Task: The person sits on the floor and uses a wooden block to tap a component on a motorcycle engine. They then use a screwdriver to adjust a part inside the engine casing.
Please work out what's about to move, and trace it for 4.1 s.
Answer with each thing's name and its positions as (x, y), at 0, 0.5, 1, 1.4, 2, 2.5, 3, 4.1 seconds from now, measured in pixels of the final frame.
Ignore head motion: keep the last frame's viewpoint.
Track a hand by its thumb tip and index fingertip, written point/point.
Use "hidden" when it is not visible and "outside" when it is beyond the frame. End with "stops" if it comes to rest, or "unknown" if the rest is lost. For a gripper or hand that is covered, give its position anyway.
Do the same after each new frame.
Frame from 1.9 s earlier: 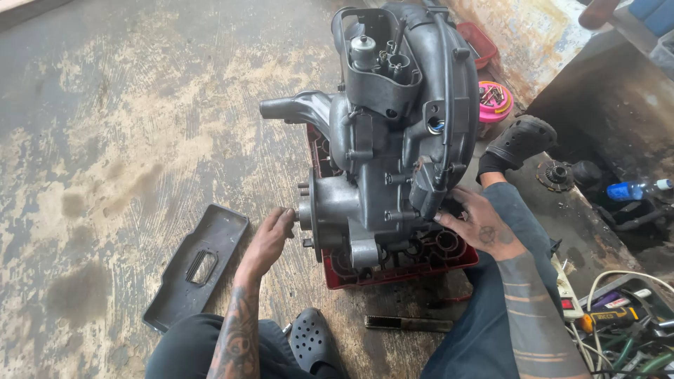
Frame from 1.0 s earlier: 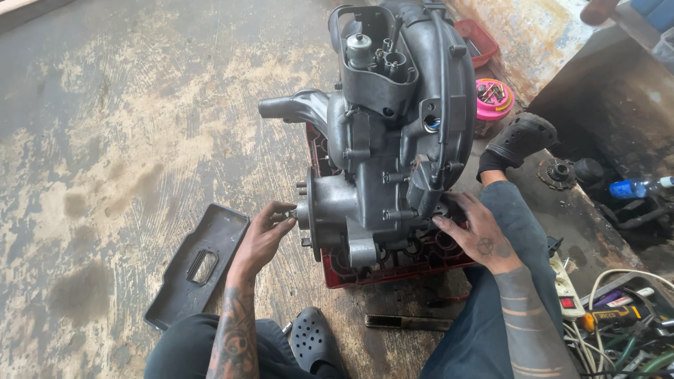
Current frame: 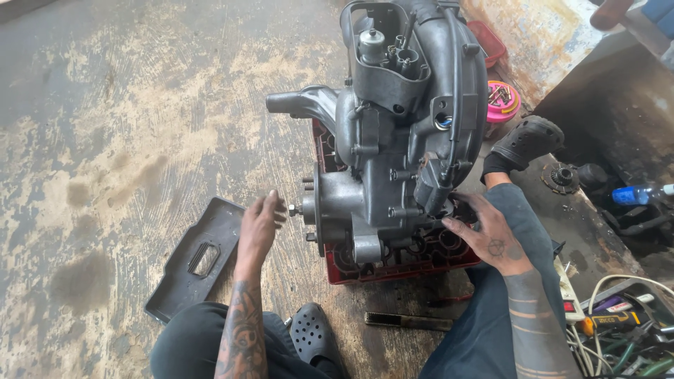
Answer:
wooden-handled wire brush: (411, 321) (411, 321) (411, 321) (411, 321) (411, 318) (405, 309) (404, 311) (369, 219)
left hand: (274, 192)/(284, 203) (296, 221)/(295, 201) (284, 202)/(290, 210) (262, 204)/(268, 200) (248, 211)/(249, 205) (245, 248)/(259, 230) (279, 238)/(284, 217) (329, 258)/(319, 192)
right hand: (442, 218)/(449, 193) (441, 213)/(445, 196) (461, 207)/(446, 199) (450, 271)/(454, 274) (412, 328)/(409, 308) (403, 325)/(404, 297) (417, 339)/(418, 329) (368, 253)/(373, 215)

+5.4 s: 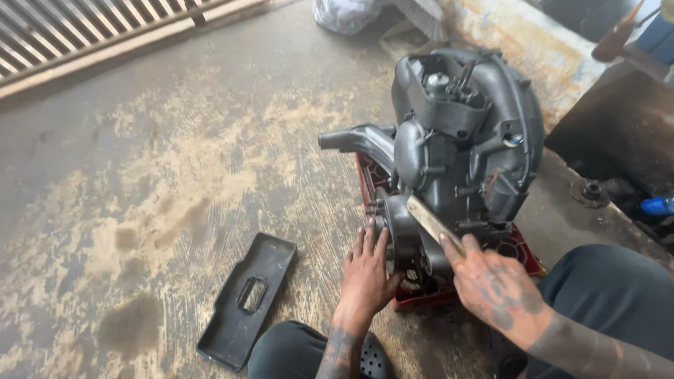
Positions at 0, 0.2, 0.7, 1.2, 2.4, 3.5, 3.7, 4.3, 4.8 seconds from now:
wooden-handled wire brush: (442, 235) (422, 215) (458, 255) (427, 221) (427, 226) (431, 219) (410, 198) (413, 216) (413, 227)
left hand: (402, 271)/(384, 228) (402, 277)/(386, 234) (402, 277)/(387, 235) (399, 276)/(388, 238) (395, 277)/(388, 247) (394, 275)/(389, 246) (393, 277)/(388, 250) (391, 280)/(387, 249) (385, 263)/(381, 229)
right hand: (461, 264)/(444, 233) (434, 241)/(422, 217) (477, 288)/(463, 255) (440, 251)/(427, 216) (437, 258)/(425, 223) (446, 251)/(430, 223) (420, 223)/(421, 212) (414, 255)/(409, 215) (394, 228)/(400, 204)

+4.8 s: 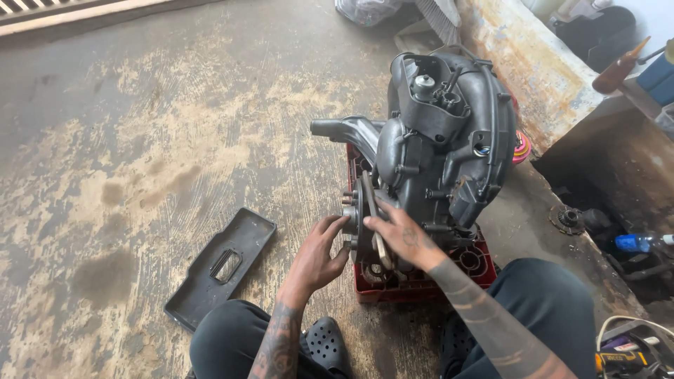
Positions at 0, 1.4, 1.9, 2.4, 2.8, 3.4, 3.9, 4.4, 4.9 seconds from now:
wooden-handled wire brush: (375, 219) (379, 249) (381, 235) (370, 264) (376, 244) (380, 244) (371, 242) (374, 238) (379, 248)
right hand: (357, 217)/(372, 197) (372, 253)/(378, 218) (375, 247)/(377, 214) (361, 275)/(377, 231) (363, 251)/(376, 217) (360, 254)/(374, 219) (357, 251)/(374, 217) (368, 247)/(375, 214) (372, 255)/(381, 218)

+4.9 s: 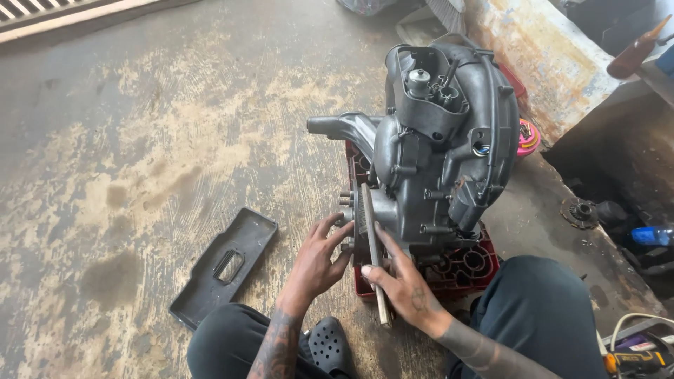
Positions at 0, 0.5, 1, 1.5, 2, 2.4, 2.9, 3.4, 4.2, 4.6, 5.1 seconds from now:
wooden-handled wire brush: (375, 253) (426, 275) (402, 240) (440, 276) (423, 252) (425, 254) (438, 252) (432, 260) (464, 228) (451, 241) (493, 230)
left hand: (351, 252)/(354, 221) (334, 247)/(334, 214) (348, 246)/(340, 213) (344, 253)/(340, 222) (343, 250)/(335, 247) (381, 291)/(348, 298) (378, 293)/(352, 297) (348, 251)/(341, 243) (355, 257)/(348, 243) stops
right hand: (366, 261)/(377, 220) (419, 302)/(410, 241) (400, 261)/(398, 220) (456, 300)/(432, 256) (447, 280)/(428, 245) (452, 275)/(433, 246) (465, 270)/(444, 246) (461, 271)/(438, 252) (488, 248)/(473, 232) (485, 256)/(473, 240) (522, 249)/(494, 227)

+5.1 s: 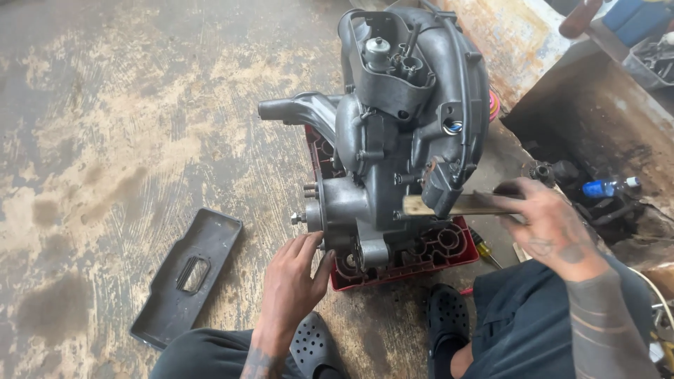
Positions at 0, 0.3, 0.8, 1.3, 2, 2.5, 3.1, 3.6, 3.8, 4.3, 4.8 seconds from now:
wooden-handled wire brush: (469, 204) (453, 211) (460, 222) (468, 225) (456, 226) (426, 229) (436, 220) (420, 236) (426, 258) (418, 241) (457, 285)
left hand: (333, 253)/(321, 234) (333, 255)/(321, 234) (334, 258)/(322, 232) (333, 257)/(321, 233) (333, 258)/(322, 234) (334, 257)/(322, 234) (334, 259)/(322, 233) (334, 259)/(323, 235) (336, 259)/(323, 232) (338, 266)/(322, 231) (339, 271)/(321, 233)
right hand: (498, 222)/(469, 201) (478, 226)/(461, 209) (485, 220)/(459, 216) (477, 236)/(475, 223) (466, 238)/(478, 210) (444, 237)/(448, 226) (459, 237)/(456, 218) (437, 255)/(454, 252) (437, 279)/(442, 282) (425, 270)/(434, 269) (460, 298)/(456, 293)

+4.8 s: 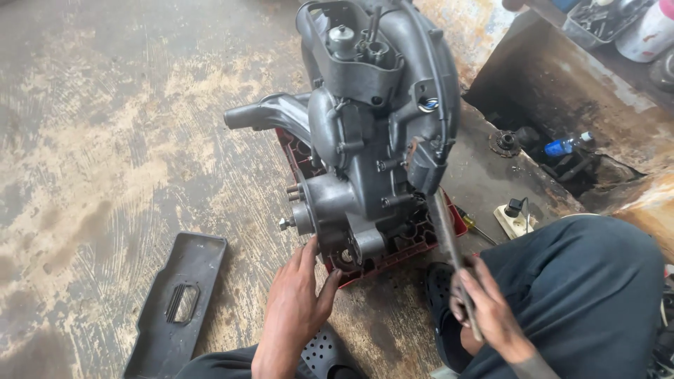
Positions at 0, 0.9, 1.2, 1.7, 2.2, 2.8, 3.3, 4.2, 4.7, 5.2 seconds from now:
wooden-handled wire brush: (455, 261) (425, 253) (415, 265) (408, 270) (415, 275) (425, 267) (407, 280) (410, 253) (403, 258) (408, 254)
left hand: (340, 271)/(314, 236) (339, 275)/(310, 239) (338, 275)/(313, 239) (337, 277)/(310, 240) (337, 280)/(311, 242) (339, 280)/(310, 241) (338, 278)/(305, 241) (341, 281)/(310, 239) (340, 279)/(310, 239) (339, 264)/(298, 224)
right hand: (460, 273)/(455, 269) (429, 277)/(425, 267) (424, 288)/(416, 279) (414, 293)/(420, 275) (422, 299)/(424, 283) (426, 295)/(428, 274) (421, 302)/(418, 292) (418, 280)/(418, 265) (414, 283)/(413, 270) (415, 281)/(417, 263)

